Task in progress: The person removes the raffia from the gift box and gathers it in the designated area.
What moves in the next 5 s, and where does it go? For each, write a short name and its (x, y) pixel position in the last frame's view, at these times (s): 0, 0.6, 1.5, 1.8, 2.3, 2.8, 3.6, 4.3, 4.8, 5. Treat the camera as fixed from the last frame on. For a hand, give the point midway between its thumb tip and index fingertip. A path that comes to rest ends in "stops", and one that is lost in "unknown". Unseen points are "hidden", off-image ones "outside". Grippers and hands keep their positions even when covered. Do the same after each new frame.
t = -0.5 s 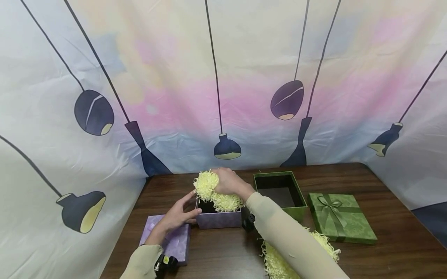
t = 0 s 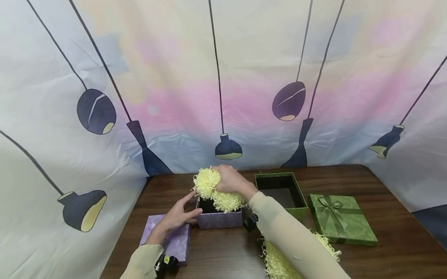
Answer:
bunch of yellow raffia: (216, 191) (218, 196) (215, 219) (214, 228) (211, 239) (212, 259) (211, 266) (214, 260) stops
right hand: (210, 178) (211, 182) (203, 210) (202, 219) (200, 232) (197, 252) (196, 268) (193, 272) (192, 275) (191, 275)

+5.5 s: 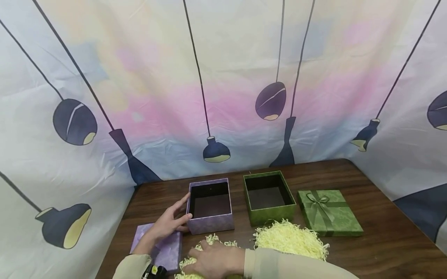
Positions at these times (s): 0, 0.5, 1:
right hand: outside outside (191, 270)

